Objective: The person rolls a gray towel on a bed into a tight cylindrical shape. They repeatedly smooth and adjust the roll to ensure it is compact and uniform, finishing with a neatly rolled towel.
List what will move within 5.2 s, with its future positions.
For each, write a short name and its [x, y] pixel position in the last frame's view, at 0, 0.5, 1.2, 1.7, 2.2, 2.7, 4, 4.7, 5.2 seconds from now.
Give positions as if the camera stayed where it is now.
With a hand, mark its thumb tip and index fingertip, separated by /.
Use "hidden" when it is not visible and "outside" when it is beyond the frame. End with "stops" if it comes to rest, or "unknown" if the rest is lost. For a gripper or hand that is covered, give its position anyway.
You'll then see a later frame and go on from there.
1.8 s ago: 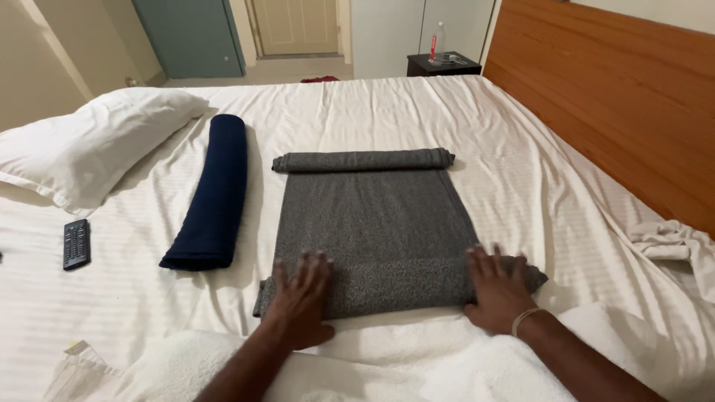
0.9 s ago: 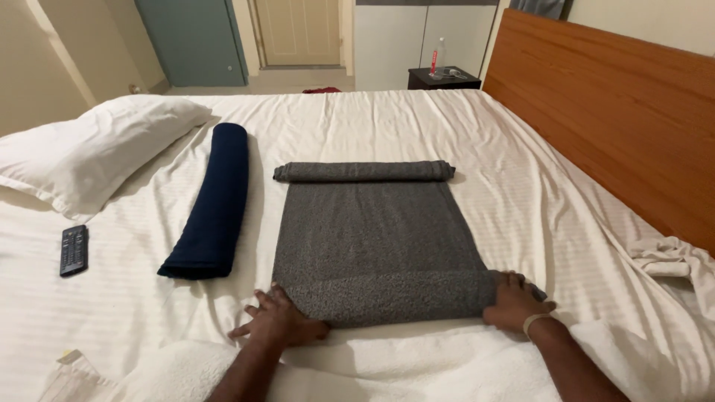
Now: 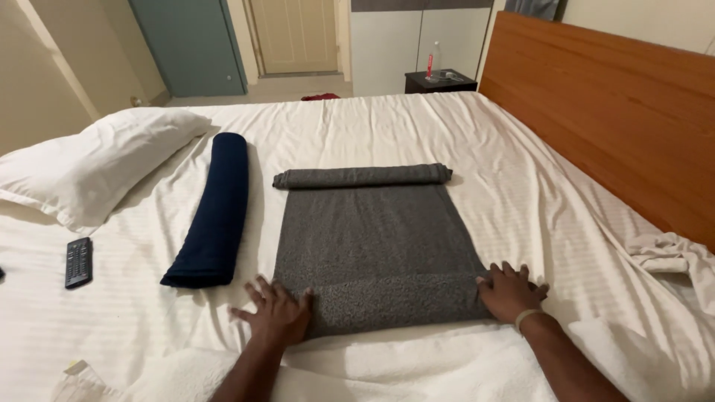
left hand: [311, 290]/[277, 282] [318, 317]/[326, 274] [297, 332]/[318, 298] [299, 313]/[309, 295] [291, 292]/[281, 276] [280, 281]/[252, 280] [278, 281]/[274, 296] [349, 290]/[337, 260] [318, 309]/[319, 285]
right hand: [477, 281]/[485, 268] [470, 304]/[442, 268] [480, 317]/[453, 298] [478, 310]/[459, 290] [479, 284]/[482, 269] [477, 277]/[486, 257] [497, 269]/[503, 269] [434, 262]/[431, 244] [449, 286]/[458, 262]

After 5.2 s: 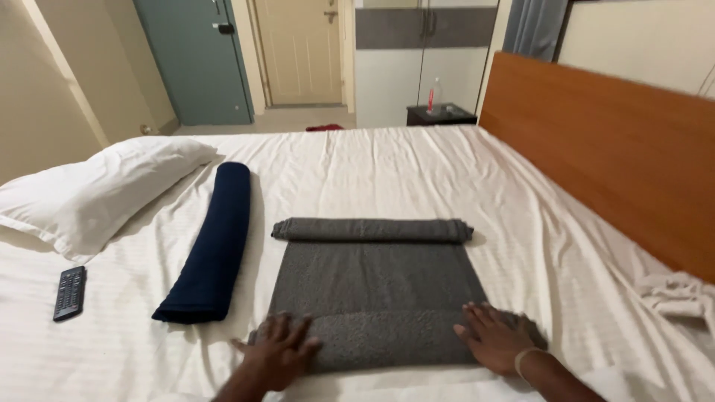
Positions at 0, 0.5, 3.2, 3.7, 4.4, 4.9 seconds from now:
gray towel: [380, 296] [379, 297] [388, 299] [383, 299] [385, 295] [378, 271]
left hand: [321, 360]/[322, 332] [321, 330]/[303, 299] [354, 313]/[335, 290] [360, 308]/[338, 283] stops
right hand: [458, 335]/[466, 309] [484, 332]/[485, 308] [622, 333]/[623, 322] [379, 324]/[385, 307] [389, 232]/[382, 245] [373, 196]/[362, 194]

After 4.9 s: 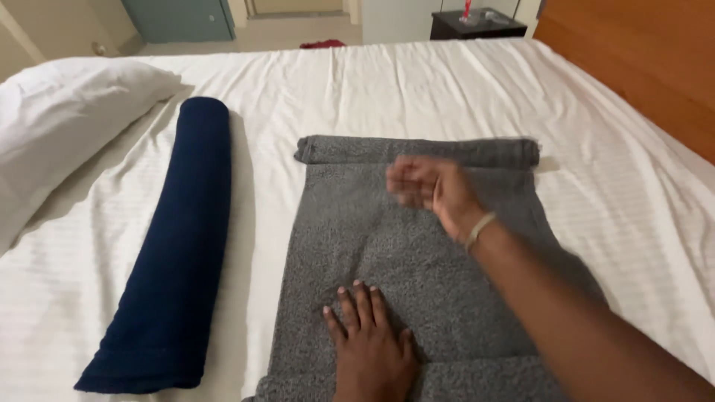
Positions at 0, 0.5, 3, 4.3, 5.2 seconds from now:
gray towel: [430, 279] [428, 277] [443, 299] [436, 274] [438, 282]
left hand: [407, 327]/[368, 290] [408, 330]/[368, 290] outside [293, 339]/[280, 361] [309, 357]/[287, 373]
right hand: [423, 164]/[402, 158] [451, 148]/[435, 144] outside [640, 353]/[642, 350] [623, 332]/[620, 333]

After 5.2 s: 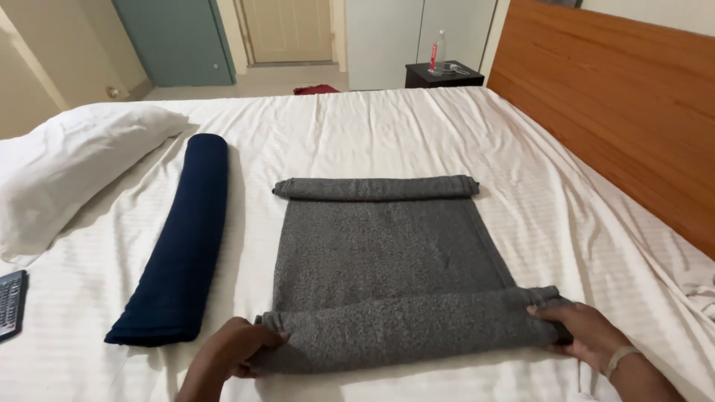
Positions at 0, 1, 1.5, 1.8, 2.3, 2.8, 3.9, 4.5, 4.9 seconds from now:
gray towel: [391, 274] [394, 281] [389, 276] [388, 272] [388, 276] [390, 294] [390, 281] [394, 274] [394, 270]
left hand: [285, 334]/[267, 349] [400, 356]/[375, 307] [328, 382]/[299, 306] [327, 385]/[305, 301] [321, 354]/[335, 302] [309, 379]/[329, 329] [316, 357]/[332, 332] [317, 320]/[318, 296] [305, 305]/[298, 282]
right hand: [534, 308]/[536, 313] [396, 342]/[396, 303] [524, 307]/[533, 295] [509, 310]/[507, 280] [467, 348]/[434, 298] [481, 371]/[437, 328] [487, 349]/[456, 324] [484, 327]/[474, 297] [499, 302]/[504, 283]

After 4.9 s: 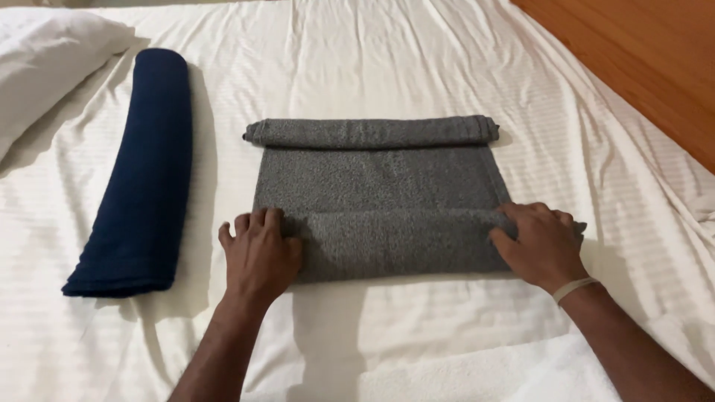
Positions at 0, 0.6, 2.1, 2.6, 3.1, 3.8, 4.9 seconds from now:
gray towel: [385, 201] [386, 193] [384, 217] [374, 222] [386, 210] [390, 217] [383, 219]
left hand: [288, 240]/[279, 215] [280, 224]/[234, 228] [370, 258]/[355, 230] [325, 236]/[297, 218] [357, 247]/[336, 220] [281, 236]/[261, 220] [293, 225]/[271, 217]
right hand: [496, 233]/[503, 213] [520, 209]/[557, 218] [450, 238]/[459, 216] [498, 224]/[509, 204] [367, 239]/[382, 210] [303, 255]/[319, 225] [519, 229]/[535, 216]

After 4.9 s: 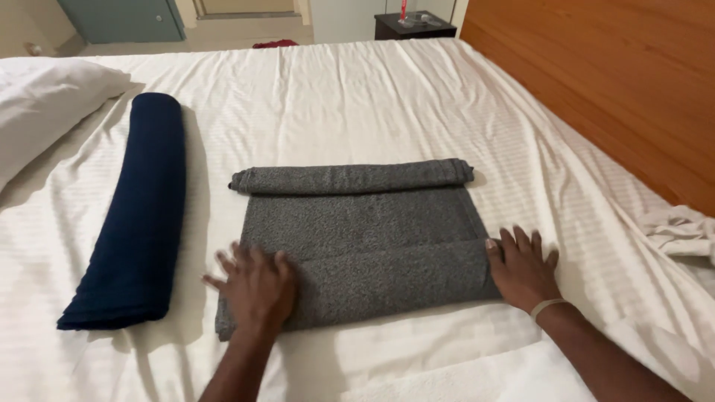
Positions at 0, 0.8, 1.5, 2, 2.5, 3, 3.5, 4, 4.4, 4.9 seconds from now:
gray towel: [364, 246] [362, 243] [360, 246] [362, 240] [361, 240] [371, 238] [364, 247] [363, 232] [372, 222] [371, 220]
left hand: [279, 255]/[259, 248] [384, 322]/[372, 259] [361, 317]/[366, 259] [364, 287]/[365, 258] [363, 286]/[364, 251] [277, 305]/[277, 260] [268, 299]/[259, 276] [363, 268]/[352, 266] [362, 264]/[354, 264] [354, 277]/[338, 267]
right hand: [488, 249]/[502, 237] [419, 268]/[431, 236] [444, 264]/[452, 237] unknown

